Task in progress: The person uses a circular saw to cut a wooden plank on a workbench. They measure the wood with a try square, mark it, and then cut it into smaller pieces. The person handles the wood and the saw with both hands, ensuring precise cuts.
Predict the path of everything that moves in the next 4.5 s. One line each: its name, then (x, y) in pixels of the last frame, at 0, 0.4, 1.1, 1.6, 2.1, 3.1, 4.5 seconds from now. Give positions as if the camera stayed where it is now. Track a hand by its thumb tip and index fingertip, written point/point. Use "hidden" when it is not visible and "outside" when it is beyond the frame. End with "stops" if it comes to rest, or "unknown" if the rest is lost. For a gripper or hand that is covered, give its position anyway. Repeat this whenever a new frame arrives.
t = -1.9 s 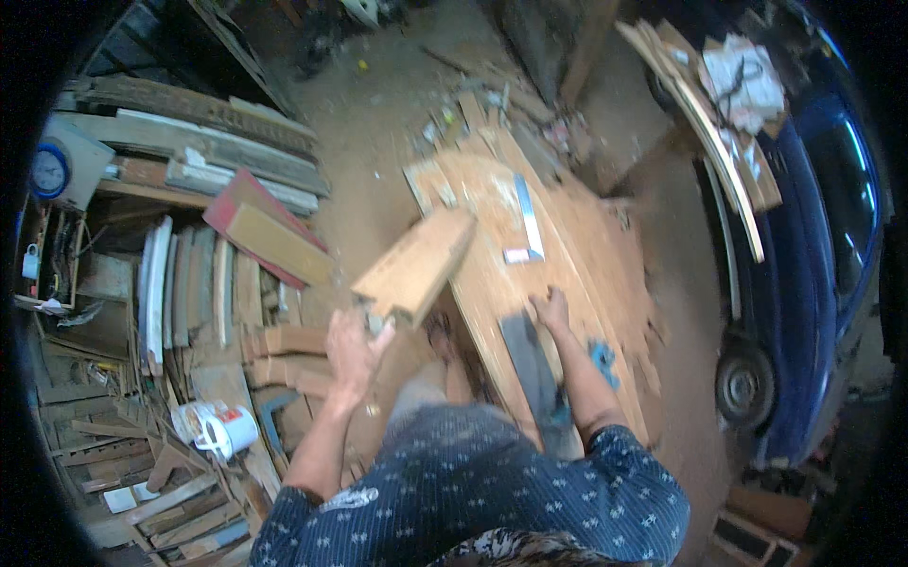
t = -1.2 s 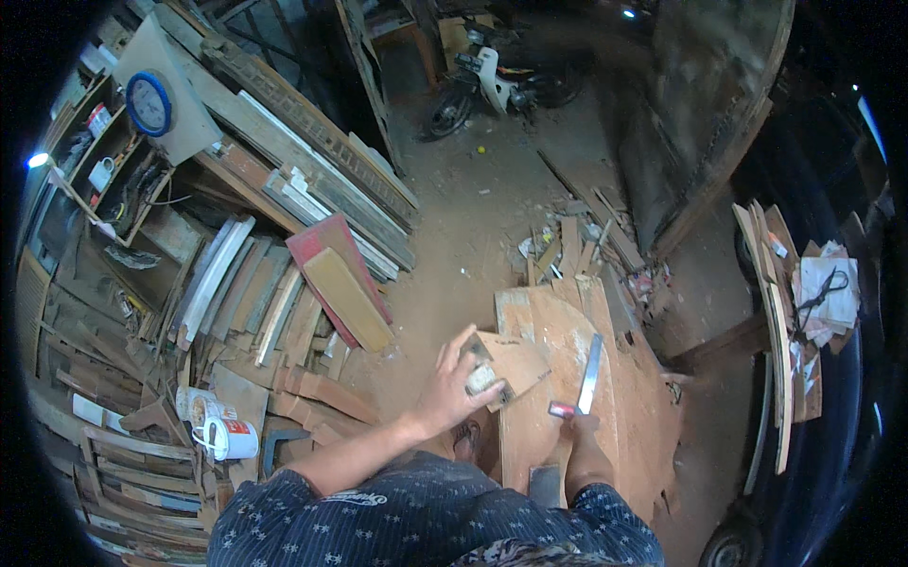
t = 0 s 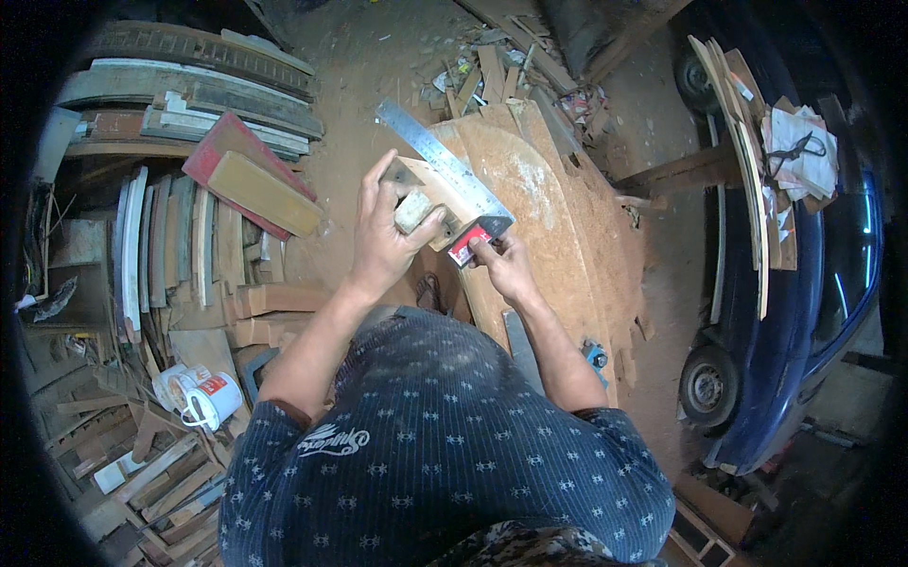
wooden plank with tenon end: (433, 203) (437, 200) (432, 201) (422, 200) (417, 198) (479, 227) (478, 262)
try square with red-labelled handle: (455, 180) (456, 177) (494, 173) (473, 180) (472, 179) (535, 200) (535, 200)
blue electric planer: (593, 360) (593, 360) (593, 360) (593, 360) (593, 360) (593, 360) (574, 388)
left hand: (437, 215)/(410, 192) (445, 217)/(415, 188) (425, 211)/(399, 195) (404, 211)/(375, 190) (394, 206)/(362, 160) (357, 227)/(348, 222) (413, 321)/(406, 320)
right hand: (472, 239)/(468, 234) (475, 241)/(470, 234) (503, 230)/(500, 224) (485, 222)/(482, 215) (486, 218)/(483, 213) (475, 283)/(495, 274) (585, 381)/(580, 381)

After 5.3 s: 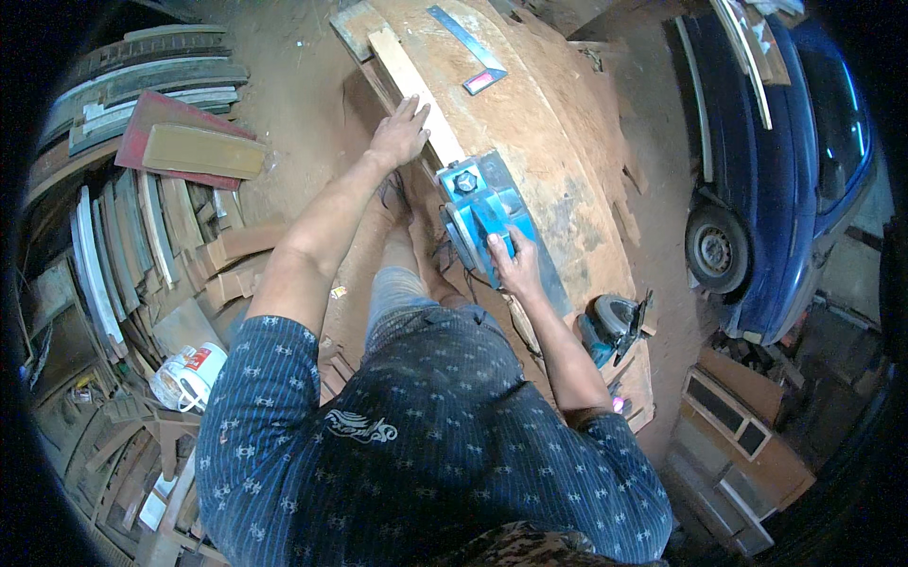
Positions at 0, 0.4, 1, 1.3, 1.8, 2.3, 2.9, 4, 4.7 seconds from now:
wooden plank with tenon end: (416, 102) (396, 93) (396, 93) (412, 106) (443, 142) (421, 113) (421, 113) (356, 94) (350, 37)
blue electric planer: (487, 220) (451, 165) (385, 54) (376, 24) (397, 69) (453, 155) (513, 259) (597, 201) (597, 201)
left hand: (427, 131)/(425, 105) (368, 184)/(359, 176) (443, 230)/(442, 210) (466, 224)/(470, 189) (459, 216)/(468, 190) (419, 165)/(418, 160) (499, 228)/(490, 201) (325, 141)/(320, 117) (310, 9)/(317, 11)
right hand: (491, 238)/(494, 234) (464, 176)/(468, 175) (404, 33)/(412, 51) (381, 1)/(395, 15) (404, 43)/(412, 64) (459, 145)/(462, 152) (519, 260)/(524, 256) (515, 123)/(532, 122) (484, 55)/(481, 60)

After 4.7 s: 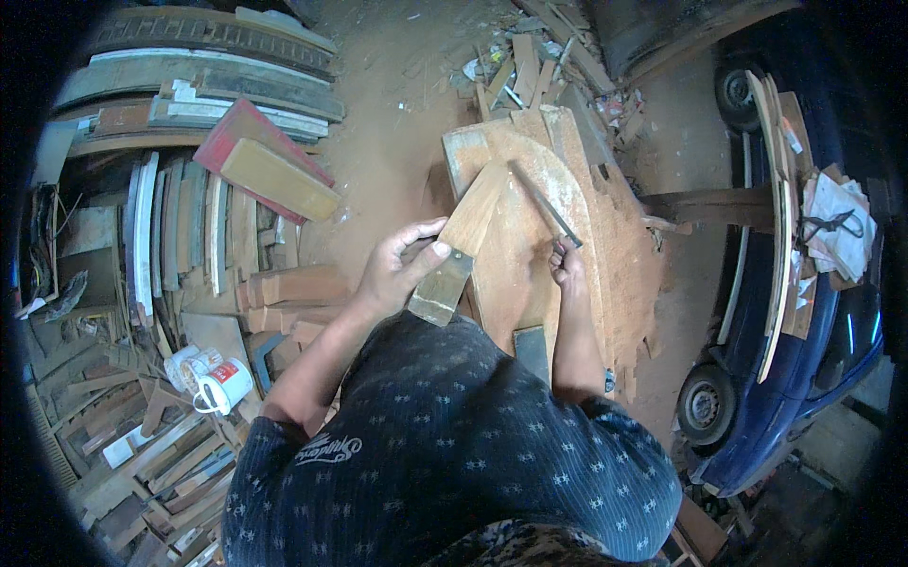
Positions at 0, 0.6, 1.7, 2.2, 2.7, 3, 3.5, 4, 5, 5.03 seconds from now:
wooden plank with tenon end: (463, 234) (474, 256) (470, 243) (467, 235) (467, 228) (450, 237) (435, 255) (490, 252) (512, 282) (512, 283)
try square with red-labelled handle: (550, 213) (474, 188) (488, 159) (465, 160) (491, 159) (578, 204) (583, 220) stops
left hand: (444, 247)/(445, 224) (465, 258)/(457, 236) (440, 251)/(458, 245) (438, 244)/(456, 232) (427, 223)/(439, 198) (373, 232)/(409, 206) (360, 245)/(399, 217) (478, 235)/(476, 203) (504, 345)/(535, 323) (504, 339)/(531, 322)
right hand: (563, 235)/(558, 236) (507, 266)/(503, 259) (509, 210)/(508, 202) (493, 208)/(492, 202) (510, 203)/(509, 203) (577, 243)/(574, 243) (579, 258)/(573, 258) (538, 227)/(533, 213) (515, 391)/(536, 365) (513, 390)/(534, 366)

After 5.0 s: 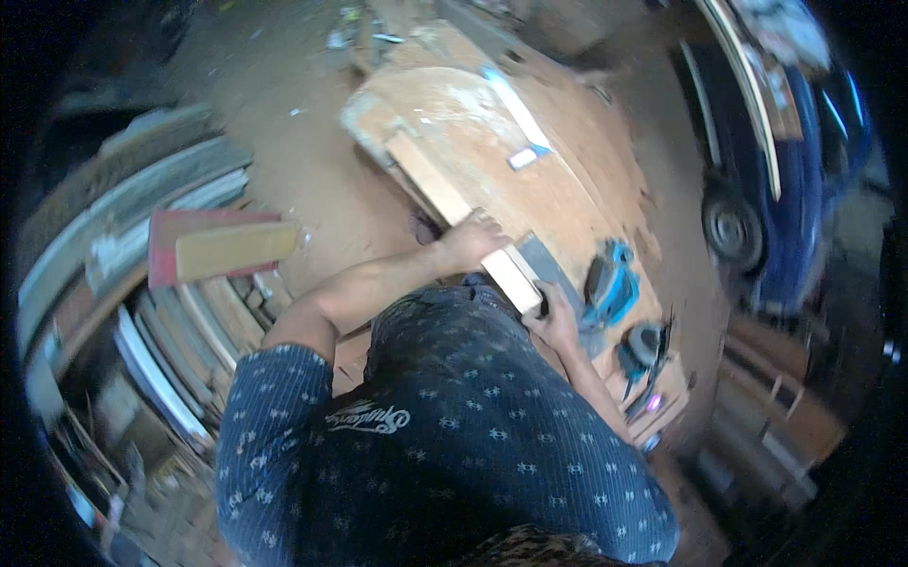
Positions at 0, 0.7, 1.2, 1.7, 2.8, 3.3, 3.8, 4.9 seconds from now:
blue electric planer: (609, 288) (609, 288) (668, 333) (688, 427) (652, 417) (652, 417) (652, 417) hidden
long dark flat sanding board: (553, 281) (553, 281) (553, 281) (553, 281) (553, 281) (574, 286) (611, 354) (430, 439)
left hand: (495, 270)/(514, 240) (484, 251)/(498, 240) (525, 321)/(536, 298) (498, 307)/(493, 287) (633, 374)/(626, 366) (690, 542)/(691, 530) (555, 484)/(555, 469) (437, 452)/(441, 445)
right hand: (530, 314)/(539, 281) (579, 314)/(592, 303) (610, 297)/(626, 290) (657, 397)/(655, 388) (649, 359)/(664, 354) (582, 342)/(608, 314) (632, 388)/(602, 382) (478, 408)/(476, 401)

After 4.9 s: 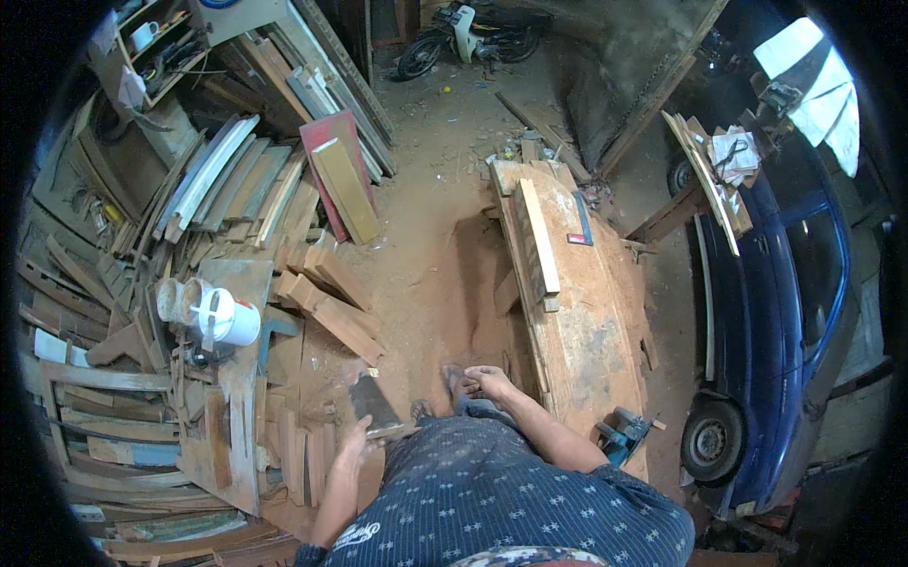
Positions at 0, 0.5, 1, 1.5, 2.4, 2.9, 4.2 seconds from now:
long dark flat sanding board: (372, 400) (352, 385) (426, 277) (535, 240) (620, 256) stops
left hand: (368, 415)/(375, 418) (350, 410)/(354, 411) (416, 341)/(408, 336) (369, 415)/(368, 417) (357, 395)/(364, 401) (435, 335)/(444, 336) (383, 448)/(388, 457)
right hand: (465, 372)/(461, 374) (390, 361)/(397, 369) (424, 281)/(414, 291) (548, 261)/(557, 249) (575, 256)/(579, 256) (484, 281)/(485, 279) (505, 314)/(504, 318)

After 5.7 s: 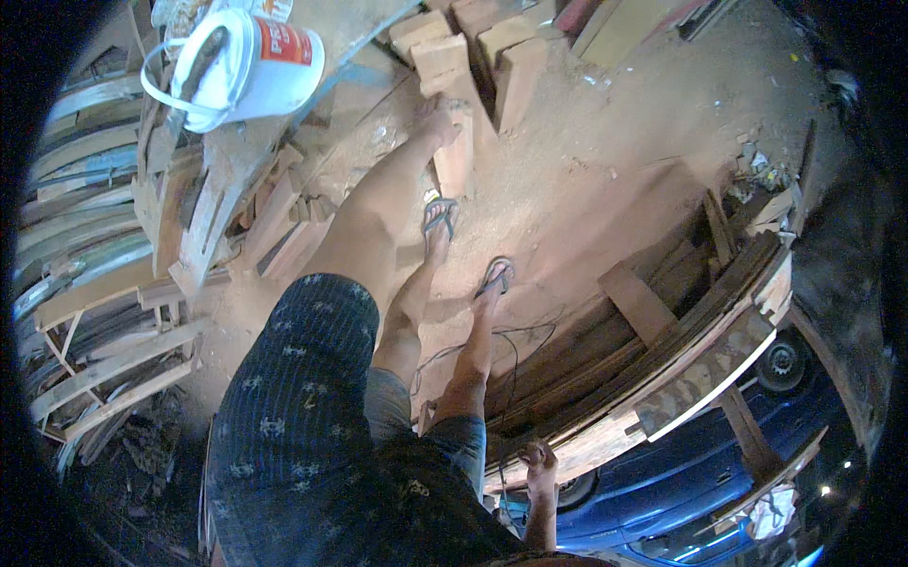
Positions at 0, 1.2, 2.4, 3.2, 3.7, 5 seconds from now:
short wooden block: (453, 153) hidden (409, 158) (440, 157) (394, 161) (400, 161)
thick wooden block: (448, 74) (448, 74) (448, 74) (448, 74) (448, 74) (405, 108)
left hand: (463, 127)/(449, 97) (442, 106)/(445, 75) (406, 96)/(406, 66) (424, 176)/(414, 150) (362, 168)/(352, 137) (385, 106)/(369, 80)
right hand: (535, 448)/(530, 442) (523, 432)/(526, 425) (535, 415)/(538, 409) (539, 413)/(537, 409) (542, 416)/(542, 412) (530, 409)/(528, 403)

